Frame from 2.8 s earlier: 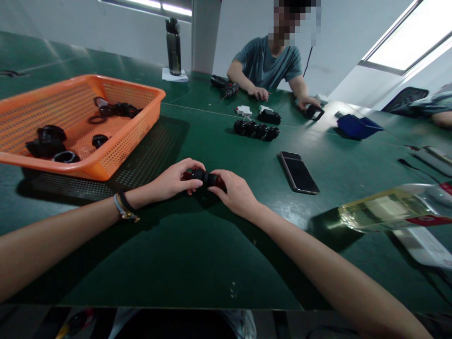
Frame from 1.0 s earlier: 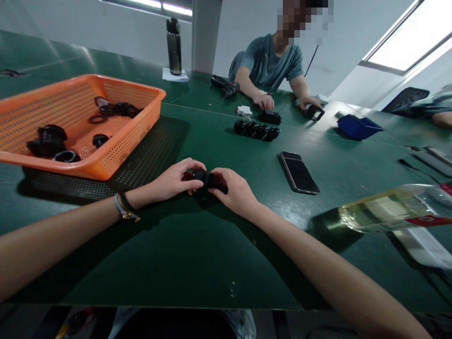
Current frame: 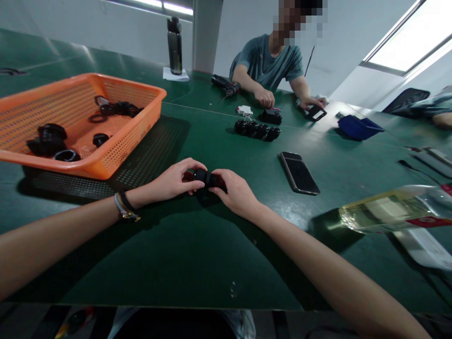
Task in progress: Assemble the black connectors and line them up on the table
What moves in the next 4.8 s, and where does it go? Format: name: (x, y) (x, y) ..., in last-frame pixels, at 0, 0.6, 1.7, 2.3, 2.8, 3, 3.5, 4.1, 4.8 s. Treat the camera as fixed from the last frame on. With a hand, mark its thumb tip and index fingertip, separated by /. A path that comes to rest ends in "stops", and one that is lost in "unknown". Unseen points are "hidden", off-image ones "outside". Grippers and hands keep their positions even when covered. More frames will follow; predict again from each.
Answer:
black cylindrical connector: (207, 178) (207, 178) (210, 180) (210, 183) (209, 184) (209, 183) (210, 184) (213, 187) (211, 184)
left hand: (205, 186)/(206, 174) (204, 188)/(206, 174) (209, 192)/(202, 184) (212, 196)/(208, 180) (211, 197)/(208, 181) (210, 196)/(208, 179) (211, 193)/(211, 184) (213, 199)/(212, 184) (214, 196)/(209, 182)
right hand: (210, 188)/(210, 177) (210, 187)/(210, 177) (206, 194)/(208, 175) (208, 194)/(209, 177) (211, 189)/(209, 180) (209, 189)/(209, 179) (209, 199)/(211, 175) (213, 200)/(213, 180) (212, 189)/(211, 179)

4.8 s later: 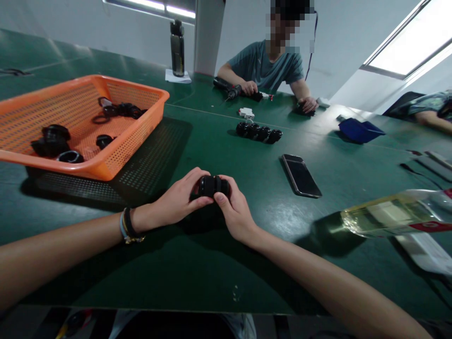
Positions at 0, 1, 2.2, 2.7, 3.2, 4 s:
left hand: (217, 199)/(211, 184) (216, 196)/(212, 195) (212, 190)/(213, 195) (215, 192)/(215, 190) (215, 194)/(216, 188) (216, 193)/(212, 181)
right hand: (215, 192)/(214, 181) (215, 201)/(215, 182) (211, 204)/(214, 183) (215, 199)/(215, 181) (217, 196)/(216, 183) (215, 186)/(211, 185)

